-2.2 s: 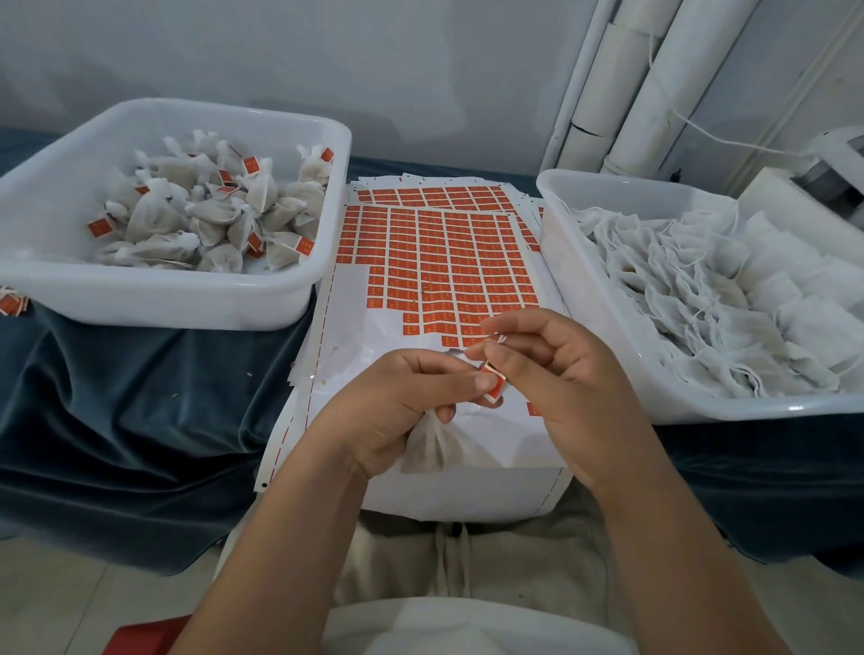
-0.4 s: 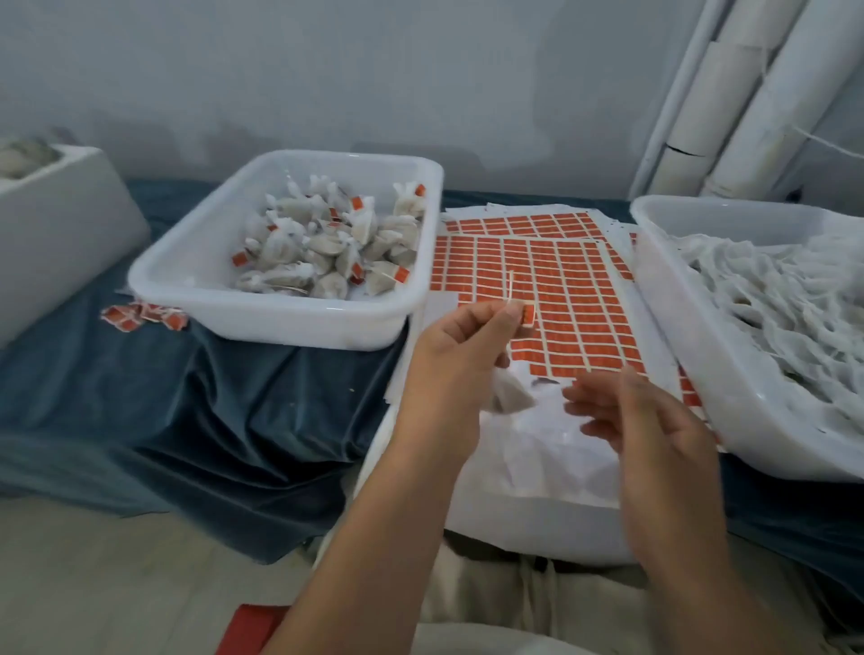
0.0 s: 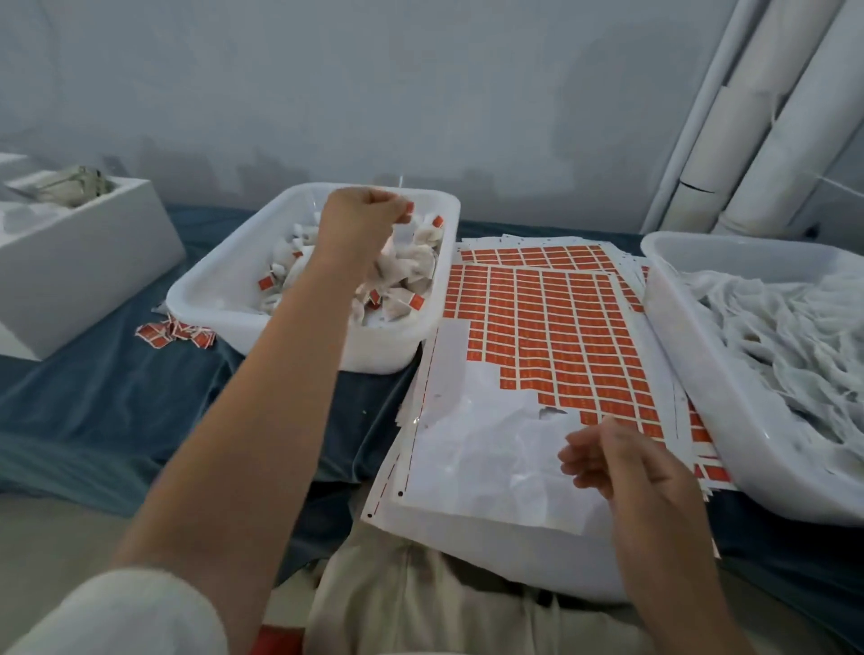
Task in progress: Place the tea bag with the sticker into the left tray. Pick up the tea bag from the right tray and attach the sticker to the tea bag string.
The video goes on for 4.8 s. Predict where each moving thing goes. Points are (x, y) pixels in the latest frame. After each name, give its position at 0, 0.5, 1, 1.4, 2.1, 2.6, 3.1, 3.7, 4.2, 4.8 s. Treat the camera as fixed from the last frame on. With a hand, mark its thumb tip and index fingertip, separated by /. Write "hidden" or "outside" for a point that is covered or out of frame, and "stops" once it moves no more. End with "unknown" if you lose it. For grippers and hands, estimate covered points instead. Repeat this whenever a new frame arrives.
tea bag with orange tag: (378, 270) (378, 289) (388, 304) stops
white tea bag with string: hidden hidden hidden (831, 332) (601, 424) (585, 463) (609, 472) (606, 459) (607, 446) (608, 496)
left hand: (399, 202)/(408, 211) (396, 264)/(384, 252) (392, 186)/(397, 204) (518, 212)/(523, 241) (617, 384)/(624, 394) (631, 411)/(628, 458) (652, 472)/(655, 491) (627, 414)/(676, 426) (621, 431)/(614, 477) (634, 456)/(669, 496)
right hand: (621, 431)/(572, 435) (843, 282)/(814, 266) (805, 368)/(835, 381) outside (637, 398)/(624, 412) (727, 425)/(765, 476) (749, 395)/(741, 446) (629, 429)/(604, 436) (635, 460)/(628, 476) (625, 428)/(626, 439)

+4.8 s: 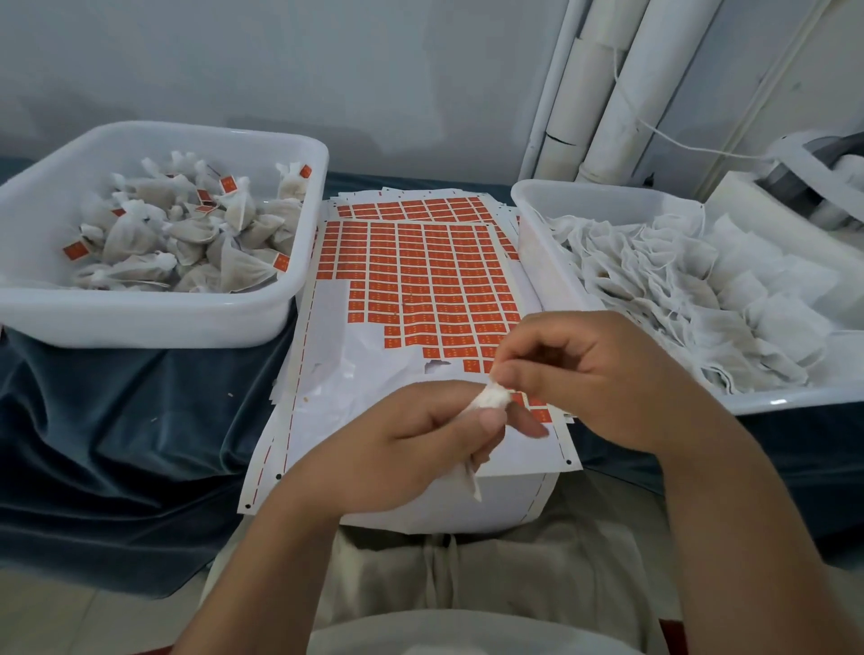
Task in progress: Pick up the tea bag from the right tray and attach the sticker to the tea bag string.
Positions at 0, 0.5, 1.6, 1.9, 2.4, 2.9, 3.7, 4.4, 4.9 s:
white tea bag with string: (479, 439) (450, 449) (426, 449) (431, 449) (432, 436) (475, 397) (448, 390) (475, 402) (473, 397)
left hand: (500, 396)/(534, 428) (477, 383)/(492, 450) (473, 371)/(492, 437) (475, 365)/(498, 430) (455, 353)/(499, 412) (473, 337)/(505, 350) (441, 316)/(465, 355) (470, 338)/(491, 376) (497, 344)/(509, 367)
right hand: (490, 370)/(491, 381) (495, 400)/(489, 423) (477, 376)/(456, 377) (490, 373)/(475, 411) (480, 358)/(476, 374) (513, 358)/(510, 387) (511, 371)/(507, 400) (542, 330)/(546, 354) (550, 330)/(553, 352)

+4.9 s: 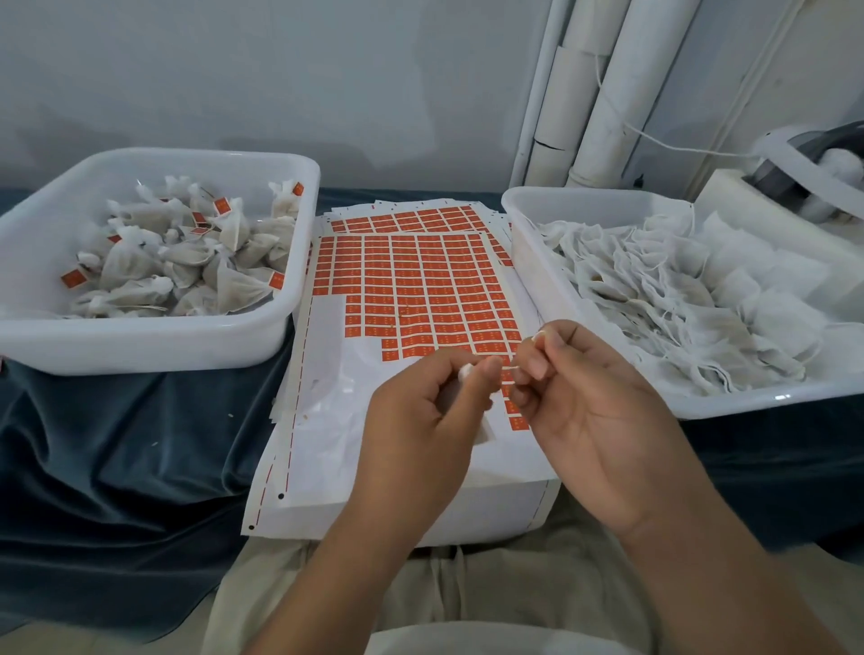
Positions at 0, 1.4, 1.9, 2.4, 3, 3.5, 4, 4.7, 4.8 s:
white tea bag with string: (470, 409) (571, 480) (560, 508) (561, 479) hidden hidden (553, 491) (542, 476) (550, 474)
sheet of orange stickers: (409, 344) (411, 344) (421, 356) (420, 358) (416, 363) (413, 364) (426, 356) (408, 341) (408, 346)
left hand: (491, 356)/(504, 377) (464, 377)/(446, 358) (499, 371)/(489, 370) (501, 382)/(483, 372) (498, 391)/(500, 389) (484, 381)/(493, 395) (471, 365)/(478, 377) (480, 376)/(445, 343) (474, 376)/(431, 343)
right hand: (543, 338)/(546, 361) (505, 368)/(518, 360) (523, 368)/(496, 375) (508, 369)/(535, 372) (497, 391)/(501, 411) (502, 395)/(503, 421) (506, 371)/(495, 376) (508, 363)/(497, 356) (502, 366)/(540, 350)

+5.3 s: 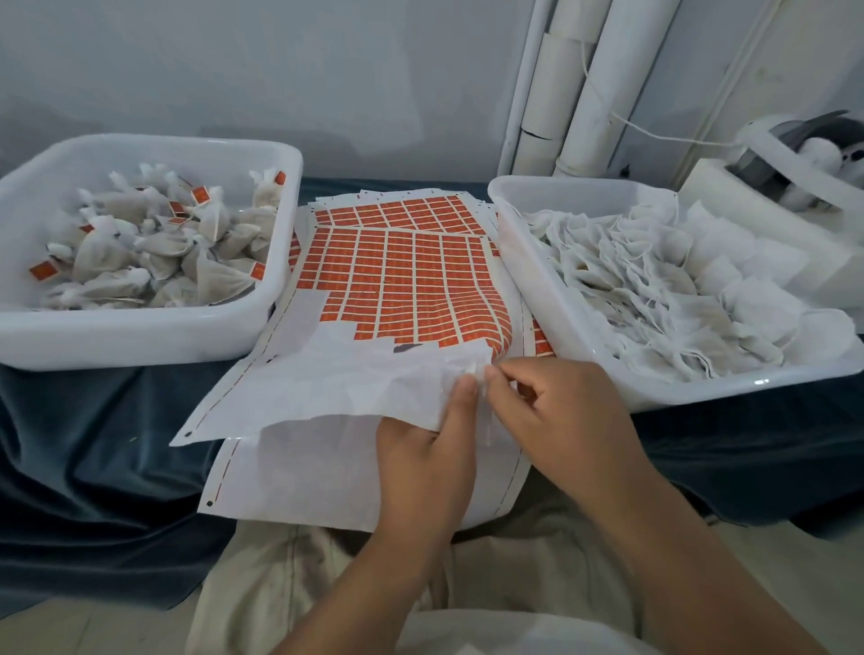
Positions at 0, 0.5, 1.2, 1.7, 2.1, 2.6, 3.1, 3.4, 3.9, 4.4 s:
white tea bag with string: (552, 450) (570, 437) (525, 472) (463, 488) (457, 494) (453, 475) (439, 466) (441, 467) (429, 464) (423, 466)
small orange sticker: (494, 362) (523, 341) (477, 334) (469, 354) (472, 362) (461, 354) (450, 346) (454, 345) (459, 375) (476, 409)
left hand: (473, 378)/(434, 332) (432, 360)/(419, 350) (454, 340)/(471, 340) (460, 356)/(471, 376) (457, 361)/(475, 379) (442, 352)/(456, 369) (434, 346)/(449, 364) (435, 346)/(449, 370) (444, 364)/(450, 372) (461, 397)/(467, 406)
right hand: (489, 366)/(509, 410) (548, 341)/(541, 375) (537, 334)/(499, 329) (455, 423)/(435, 394) (486, 393)/(481, 349) (452, 410)/(454, 425) (471, 390)/(466, 378) (451, 417)/(451, 419) (497, 387)/(507, 413) (484, 402)/(489, 422)

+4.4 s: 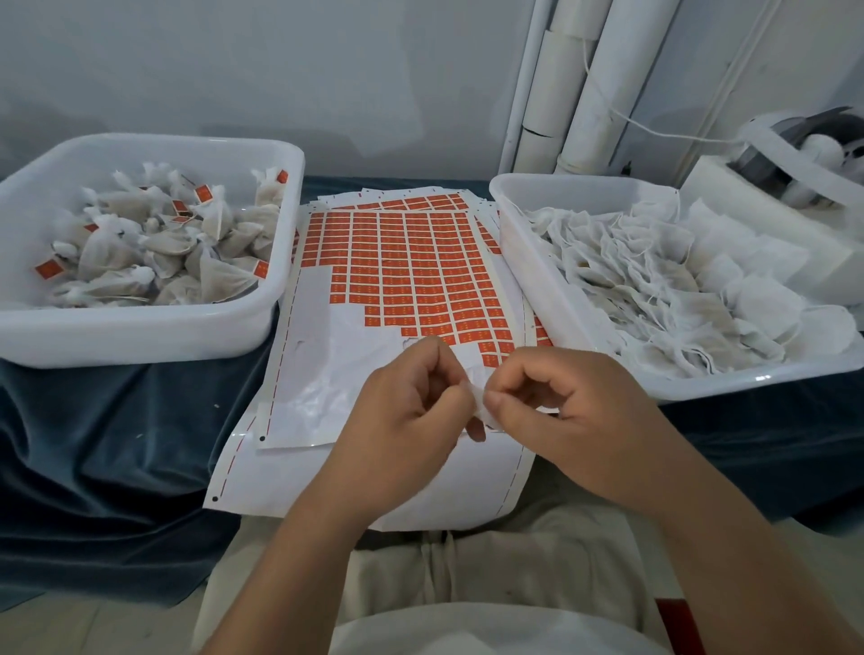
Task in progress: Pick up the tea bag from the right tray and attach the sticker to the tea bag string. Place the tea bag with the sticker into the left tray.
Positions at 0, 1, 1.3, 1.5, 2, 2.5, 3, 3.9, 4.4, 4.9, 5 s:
white tea bag with string: (427, 460) (417, 464) (417, 469) (420, 469) (416, 476) (412, 485) (416, 472) (265, 317) (182, 233) (183, 273) (183, 273)
small orange sticker: (479, 402) (470, 397) (475, 396) (482, 399) (471, 405) (486, 418) (484, 402) (471, 361) (210, 165) (196, 204) (192, 214)
left hand: (464, 392)/(470, 401) (450, 380)/(450, 397) (456, 377)/(459, 401) (476, 380)/(474, 402) (464, 364)/(494, 381) (485, 395)/(499, 419) (471, 386)/(486, 403) (451, 350)/(460, 368) (193, 114)/(204, 147) (198, 128)/(213, 151) (238, 110)/(254, 138)
right hand: (487, 397)/(492, 416) (493, 379)/(489, 393) (495, 375)/(497, 397) (498, 374)/(499, 393) (495, 378)/(489, 393) (494, 376)/(494, 391) (485, 351)/(483, 367) (480, 371)/(470, 406) (477, 382)/(467, 411) (551, 318)/(543, 332) (612, 268)/(602, 278)

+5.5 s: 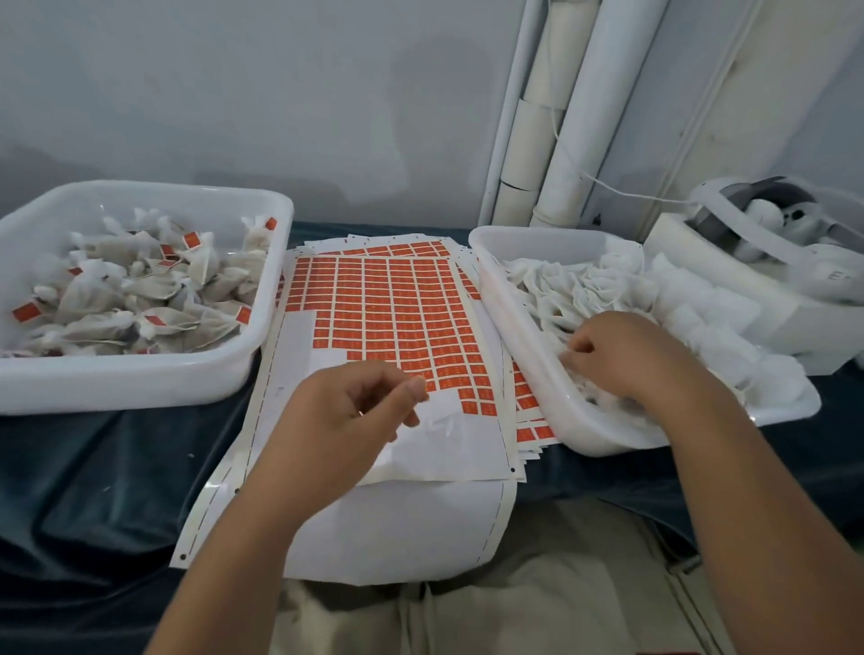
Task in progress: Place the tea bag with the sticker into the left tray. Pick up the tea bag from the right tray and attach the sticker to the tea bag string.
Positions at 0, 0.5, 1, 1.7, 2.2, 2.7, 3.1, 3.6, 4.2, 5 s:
white tea bag with string: hidden (617, 342) (492, 479) (455, 445) (468, 485) (552, 509) (529, 521) (534, 515) (529, 473) (509, 500)
sheet of orange stickers: (378, 358) (378, 358) (378, 358) (378, 358) (378, 358) (378, 375) (382, 378) (375, 378) (368, 375) (368, 389)
small orange sticker: hidden hidden hidden hidden hidden (477, 420) (476, 394) (468, 402) (490, 408) (481, 397)
left hand: (417, 381)/(422, 401) (451, 398)/(455, 418) (515, 453)/(504, 475) (493, 403)/(503, 408) (482, 411)/(499, 457) (452, 435)/(427, 419) (429, 406)/(423, 403) (436, 417)/(432, 402) (423, 412)/(411, 390) (474, 412)/(489, 435)
right hand: (564, 357)/(587, 378) (632, 299)/(626, 315) (461, 403)/(448, 406) (522, 388)/(535, 420) (560, 341)/(573, 366) (474, 399)/(474, 403) (461, 404)/(500, 373) (454, 412)/(448, 379) (487, 392)/(480, 392) (494, 389)/(476, 389)

